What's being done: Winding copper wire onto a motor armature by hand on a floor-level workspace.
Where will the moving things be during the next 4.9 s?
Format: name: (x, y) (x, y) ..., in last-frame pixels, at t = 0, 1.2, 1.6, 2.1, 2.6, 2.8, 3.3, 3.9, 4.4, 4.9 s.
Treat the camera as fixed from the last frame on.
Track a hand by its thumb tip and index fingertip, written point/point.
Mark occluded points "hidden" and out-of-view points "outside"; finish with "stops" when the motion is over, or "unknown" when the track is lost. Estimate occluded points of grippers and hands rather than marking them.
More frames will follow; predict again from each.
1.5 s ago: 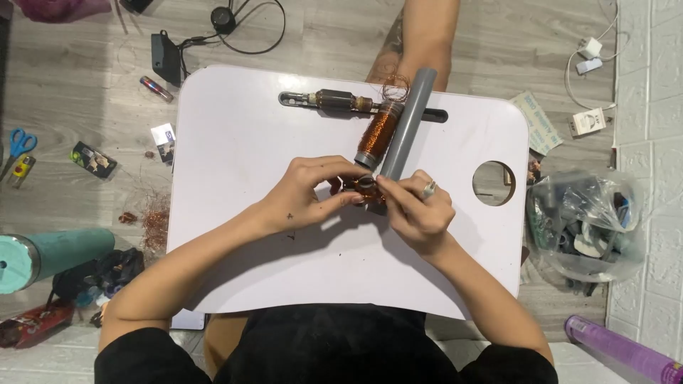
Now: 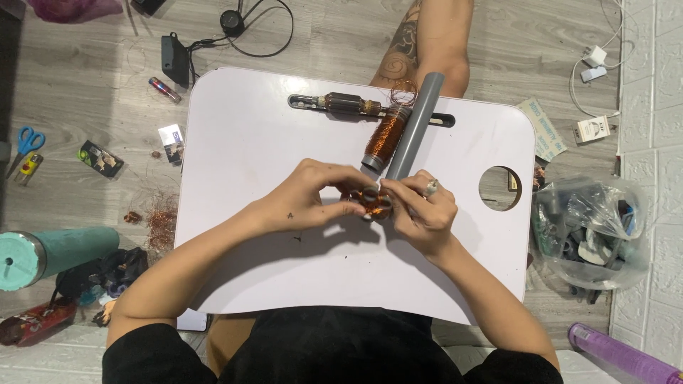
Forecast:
small copper-wound armature core: (368, 202) (368, 192) (366, 168) (365, 172) (363, 170) (364, 170) (363, 169) (369, 182) (371, 181) (369, 174)
long gray pipe with copper coil: (411, 141) (411, 141) (411, 141) (411, 141) (411, 141) (411, 141) (411, 141) (428, 198) (438, 208) (435, 218)
thin loose copper wire strand: (380, 183) (388, 188) (367, 199) hidden hidden hidden hidden hidden (368, 204) (372, 200)
left hand: (368, 210)/(381, 186) (371, 200)/(373, 175) (361, 175)/(355, 154) (358, 180)/(354, 158) (358, 181)/(354, 158) (359, 180)/(354, 157) (358, 172)/(353, 152) (361, 181)/(358, 161) (364, 183)/(361, 165) (367, 177)/(357, 167)
right hand: (387, 182)/(379, 181) (386, 189)/(383, 196) (366, 200)/(372, 194) (392, 375)/outside (389, 382)/outside (393, 346)/(404, 360) (376, 213)/(381, 193) (360, 231)/(363, 219) (369, 215)/(367, 211) (373, 206)/(363, 201)

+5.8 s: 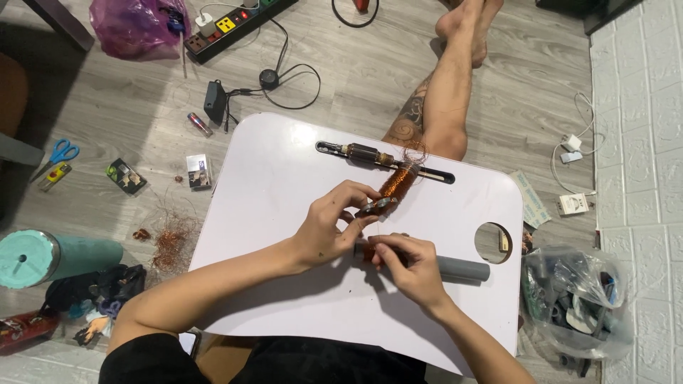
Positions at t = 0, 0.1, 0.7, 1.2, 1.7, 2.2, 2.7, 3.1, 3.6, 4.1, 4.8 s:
small copper-wound armature core: (375, 207) (376, 209) (383, 235) (379, 211) (377, 234) (378, 207) (378, 245) (379, 205) (382, 245) (380, 207) (385, 217)
long gray pipe with copper coil: (435, 266) (434, 263) (431, 213) (429, 217) (424, 210) (430, 187) stops
thin loose copper wire strand: (376, 241) (379, 238) (397, 218) (375, 232) (398, 232) (371, 237) (392, 234) (373, 236) (395, 226) (374, 240) (388, 239)
left hand: (375, 212)/(364, 207) (376, 214)/(370, 210) (381, 238)/(390, 224) (378, 215)/(371, 203) (382, 237)/(388, 224) (376, 215)/(373, 202) (376, 244)/(385, 238) (375, 209)/(375, 198) (378, 242)/(385, 235) (377, 208)/(376, 197) (379, 222)/(380, 208)
right hand: (378, 246)/(368, 242) (375, 250)/(367, 246) (401, 223)/(398, 219) (376, 242)/(373, 237) (409, 230)/(399, 229) (376, 244)/(373, 244) (403, 230)/(394, 233) (376, 242)/(371, 241) (407, 223)/(397, 223) (381, 247)/(376, 245) (390, 233)/(385, 241)

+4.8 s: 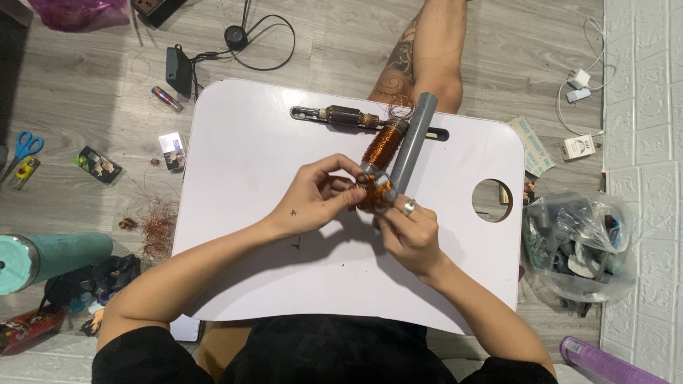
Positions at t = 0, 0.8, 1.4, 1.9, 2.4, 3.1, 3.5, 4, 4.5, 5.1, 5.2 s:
small copper-wound armature core: (370, 189) (372, 226) (368, 202) (371, 193) (365, 200) (368, 180) (354, 170) (361, 174) (370, 200) (359, 168) (357, 166)
thin loose copper wire strand: (376, 211) (380, 202) (376, 209) (376, 213) (378, 207) (365, 211) (365, 212) (378, 207) (381, 218) (359, 214) (360, 217)
left hand: (363, 195)/(364, 179) (363, 225)/(368, 214) (366, 204)/(368, 192) (362, 196)/(363, 182) (367, 200)/(369, 192) (369, 188)/(364, 174) (351, 168)/(350, 155) (353, 174)/(356, 159) (362, 199)/(366, 184) (358, 168)/(352, 156) (358, 171)/(353, 158)
right hand: (378, 205)/(373, 214) (389, 198)/(383, 203) (386, 208)/(380, 209) (374, 207)/(369, 215) (393, 209)/(384, 209) (369, 215)/(367, 216) (372, 217)/(367, 220) (386, 209)/(379, 210) (379, 209)/(378, 216) (364, 218)/(360, 218) (363, 222)/(358, 219)

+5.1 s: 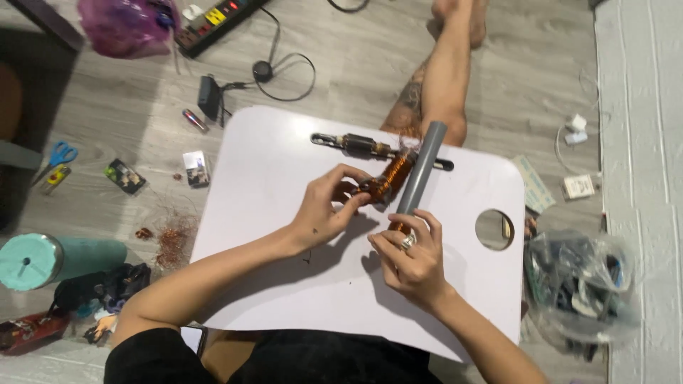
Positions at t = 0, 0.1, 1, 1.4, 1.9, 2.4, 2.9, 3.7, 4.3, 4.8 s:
small copper-wound armature core: (371, 191) (370, 189) (360, 168) (357, 179) (359, 180) (357, 179) (358, 181) (367, 195) (365, 198) (360, 194)
thin loose copper wire strand: (369, 235) (370, 237) (378, 260) (382, 271) (382, 271) (382, 271) (382, 271) (375, 265) (366, 228) (364, 232)
left hand: (370, 192)/(366, 180) (371, 194)/(366, 181) (355, 175)/(352, 157) (359, 184)/(354, 171) (359, 187)/(354, 171) (357, 185)/(352, 170) (358, 187)/(354, 174) (362, 195)/(361, 187) (363, 208)/(361, 189) (361, 204)/(357, 186)
right hand: (375, 238)/(370, 238) (373, 241)/(369, 238) (381, 188)/(375, 156) (318, 35)/outside (298, 42)/outside (308, 54)/outside (297, 39)/outside (380, 220)/(382, 184) (372, 238)/(366, 231) (371, 244)/(365, 235)

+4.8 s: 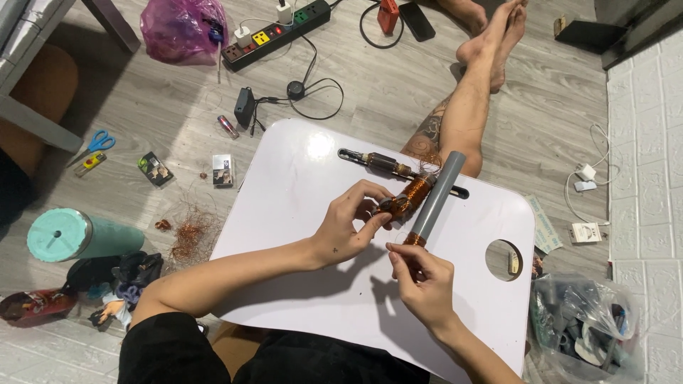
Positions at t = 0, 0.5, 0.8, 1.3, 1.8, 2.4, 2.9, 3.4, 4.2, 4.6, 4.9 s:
small copper-wound armature core: (388, 208) (394, 232) (396, 236) (395, 236) (396, 255) (397, 219) (380, 189) (395, 232) (379, 194) (367, 175) (342, 149)
thin loose copper wire strand: (387, 245) (414, 239) (413, 236) (411, 241) (413, 251) (393, 248) (387, 257) (444, 239) (454, 213) (470, 214) (475, 234)
left hand: (388, 217)/(386, 200) (394, 240)/(405, 227) (397, 235)/(409, 224) (400, 246)/(413, 226) (391, 265)/(408, 247) (395, 229)/(394, 201) (393, 197)/(389, 176) (398, 236)/(417, 217) (374, 185)/(391, 169) (360, 166)/(377, 148) (333, 144)/(348, 122)
right hand: (391, 258)/(386, 248) (423, 242)/(416, 234) (417, 239)/(413, 239) (414, 238)/(411, 237) (413, 251)/(411, 250) (394, 249)/(396, 254) (394, 258)/(388, 261) (458, 226)/(452, 227) (457, 212)/(452, 208) (481, 202)/(478, 197) (505, 197)/(506, 193)

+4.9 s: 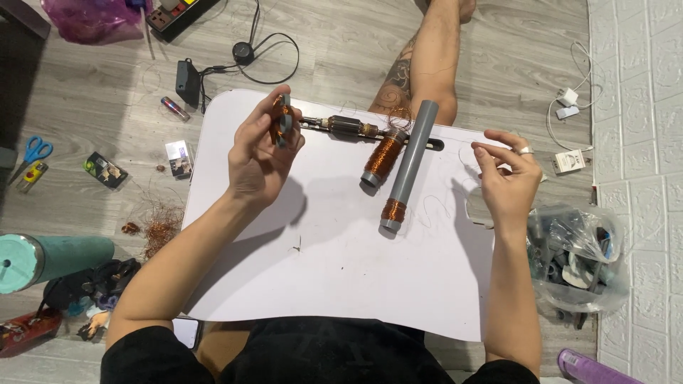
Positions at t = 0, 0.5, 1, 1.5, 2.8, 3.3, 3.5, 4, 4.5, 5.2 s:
small copper-wound armature core: (282, 121) (332, 161) (337, 187) (321, 193) (325, 194) (313, 179) (325, 193) (336, 204) (345, 210) (363, 201)
thin loose copper wire strand: (448, 192) (438, 232) (395, 191) (394, 190) (415, 243) (437, 209) (429, 220) (466, 249) stops
left hand: (268, 116)/(285, 86) (328, 162)/(337, 126) (336, 183)/(359, 171) (348, 194)/(354, 199) (349, 182)/(360, 179) (341, 170)/(347, 171) (347, 183)/(353, 184) (359, 199)/(363, 198) (354, 203)/(382, 197) (364, 212)/(373, 177)
right hand: (477, 147)/(477, 142) (456, 169)/(471, 121) (396, 196)/(395, 189) (401, 191)/(401, 187) (351, 266)/(347, 268) (456, 183)/(453, 184) (445, 182)/(444, 138) (378, 194)/(373, 193) (398, 189)/(390, 194) (375, 205)/(376, 217)

